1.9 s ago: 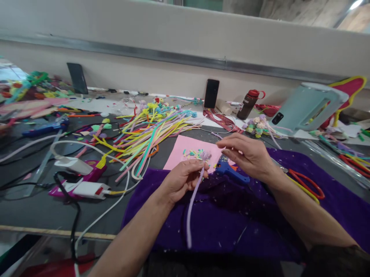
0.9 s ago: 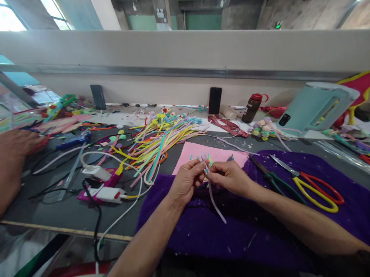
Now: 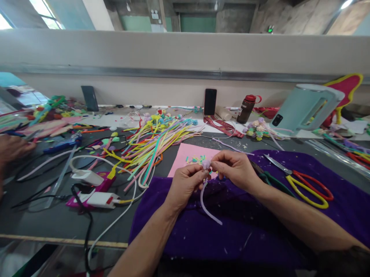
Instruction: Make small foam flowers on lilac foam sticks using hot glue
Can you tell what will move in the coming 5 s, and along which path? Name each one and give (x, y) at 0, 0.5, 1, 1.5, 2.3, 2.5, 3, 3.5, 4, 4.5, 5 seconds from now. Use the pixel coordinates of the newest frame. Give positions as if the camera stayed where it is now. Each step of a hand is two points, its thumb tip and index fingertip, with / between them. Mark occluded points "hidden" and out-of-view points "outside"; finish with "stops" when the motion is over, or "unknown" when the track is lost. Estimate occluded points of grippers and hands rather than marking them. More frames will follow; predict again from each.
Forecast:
lilac foam stick with flower: (202, 192) (202, 192) (207, 190) (214, 190) (217, 188) (217, 188) (216, 190) (226, 174) (246, 156) (227, 179) (215, 195)
left hand: (209, 171)/(209, 176) (203, 166)/(206, 167) (204, 168)/(204, 166) (192, 162)/(189, 174) (202, 167)/(202, 169) (194, 162)/(193, 176) (201, 168)/(201, 165) (195, 160)/(196, 170) (195, 161)/(197, 165) (190, 159)/(193, 166) (198, 167)/(200, 160)
right hand: (212, 164)/(212, 167) (202, 174)/(203, 180) (205, 171)/(206, 177) (209, 167)/(207, 173) (211, 162)/(210, 168) (210, 164)/(209, 170) (208, 168)/(208, 173) (221, 154)/(222, 160) (244, 139)/(245, 145) (219, 163)/(220, 168) (207, 176)/(209, 183)

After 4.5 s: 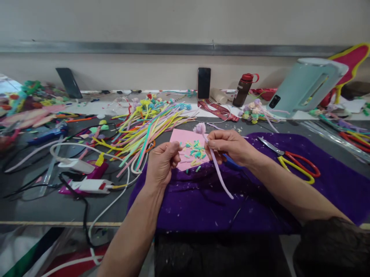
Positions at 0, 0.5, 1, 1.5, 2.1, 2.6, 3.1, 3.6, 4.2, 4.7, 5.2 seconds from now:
lilac foam stick with flower: (215, 162) (204, 177) (202, 177) (199, 178) (199, 179) (204, 177) (212, 175) (215, 177) stops
left hand: (178, 143)/(182, 150) (186, 151)/(189, 144) (190, 156)/(194, 153) (192, 156)/(193, 154) (192, 156)/(193, 153) (192, 155)/(194, 152) (194, 157)/(195, 148) (188, 153)/(188, 159) (183, 153)/(192, 151) (183, 152)/(190, 153) (177, 147)/(187, 150)
right hand: (207, 146)/(209, 151) (196, 159)/(198, 166) (194, 161)/(195, 167) (192, 161)/(192, 168) (191, 162)/(192, 169) (191, 158)/(196, 167) (196, 152)/(196, 161) (196, 154)/(194, 163) (195, 160)/(194, 168) (193, 164)/(193, 172) (192, 166)/(193, 175)

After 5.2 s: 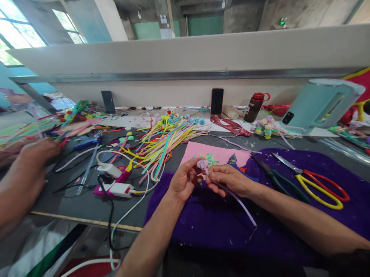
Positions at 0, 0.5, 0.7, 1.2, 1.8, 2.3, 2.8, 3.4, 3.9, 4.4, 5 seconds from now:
lilac foam stick with flower: (229, 191) (230, 190) (229, 190) (225, 187) (225, 180) (218, 173) (227, 183) (219, 184) (210, 186) (208, 189) (207, 189)
left hand: (196, 158)/(204, 161) (208, 168)/(210, 165) (209, 168)/(212, 166) (210, 170)/(208, 168) (210, 168)/(210, 163) (209, 166)/(210, 162) (209, 165)/(210, 168) (208, 165)/(210, 169) (207, 165)/(206, 168) (210, 170)/(207, 173) (211, 170)/(207, 175)
right hand: (209, 176)/(210, 185) (211, 172)/(208, 179) (211, 172)/(208, 179) (210, 171)/(209, 180) (211, 165)/(212, 174) (213, 162)/(212, 172) (215, 160)/(212, 169) (210, 164)/(206, 177) (212, 166)/(210, 165) (212, 168)/(213, 168) (212, 169)/(214, 169)

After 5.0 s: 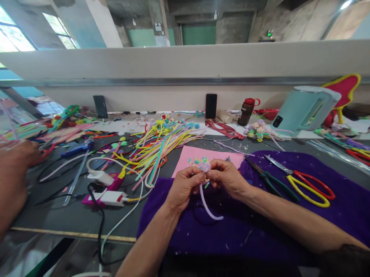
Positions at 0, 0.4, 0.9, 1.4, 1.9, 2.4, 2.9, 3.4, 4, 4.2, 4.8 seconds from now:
lilac foam stick with flower: (202, 194) (186, 194) (199, 197) (199, 196) (195, 201) (195, 199) (196, 201) (198, 205) (198, 206) (198, 207) (196, 209)
left hand: (205, 175)/(201, 180) (199, 169)/(201, 173) (202, 170)/(201, 173) (205, 171)/(201, 172) (206, 172)/(204, 179) (201, 168)/(203, 174) (209, 175)/(207, 183) (213, 180)/(210, 186) (213, 179)/(209, 187) (213, 180)/(209, 186) (213, 178)/(209, 183)
right hand: (207, 173)/(208, 173) (206, 170)/(206, 171) (206, 171)/(204, 170) (206, 171)/(206, 172) (206, 171)/(207, 172) (207, 175)/(203, 171) (220, 163)/(216, 159) (213, 184)/(209, 176) (214, 180)/(213, 179) (213, 183)/(210, 180) (214, 182)/(207, 169)

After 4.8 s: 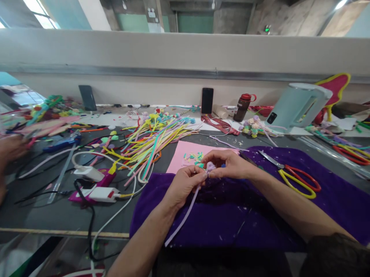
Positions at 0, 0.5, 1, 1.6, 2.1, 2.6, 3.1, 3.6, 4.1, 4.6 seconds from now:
lilac foam stick with flower: (191, 204) (189, 203) (198, 190) (217, 190) (226, 183) (224, 184) (224, 184) (222, 184) (220, 182) (218, 182)
left hand: (208, 173)/(204, 178) (209, 173)/(204, 178) (197, 164)/(196, 167) (199, 165)/(199, 165) (198, 167)/(199, 169) (199, 167)/(200, 166) (199, 168)/(197, 168) (199, 167)/(196, 168) (202, 169)/(202, 164) (198, 165)/(197, 168)
right hand: (210, 177)/(202, 164) (209, 173)/(205, 170) (201, 166)/(202, 167) (203, 172)/(203, 171) (203, 173)/(204, 174) (202, 175)/(202, 175) (201, 174)/(202, 176) (200, 172)/(202, 175) (201, 166)/(204, 171) (200, 170)/(204, 176)

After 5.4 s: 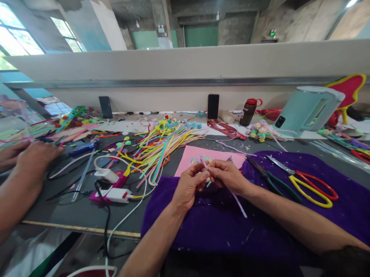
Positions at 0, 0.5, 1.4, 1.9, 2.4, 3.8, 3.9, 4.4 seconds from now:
lilac foam stick with flower: (227, 187) (221, 185) (223, 186) (221, 187) (220, 190) (219, 188) (219, 188) (217, 191)
left hand: (208, 172)/(208, 166) (206, 170)/(206, 169) (208, 172)/(207, 166) (205, 170)/(203, 172) (205, 169)/(204, 173) (207, 171)/(207, 168) (208, 171)/(208, 167) (206, 169)/(205, 171)
right hand: (209, 169)/(210, 176) (205, 174)/(208, 177) (207, 172)/(209, 178) (205, 176)/(206, 179) (203, 177)/(206, 179) (206, 174)/(206, 181) (206, 173)/(206, 180) (204, 180)/(208, 181)

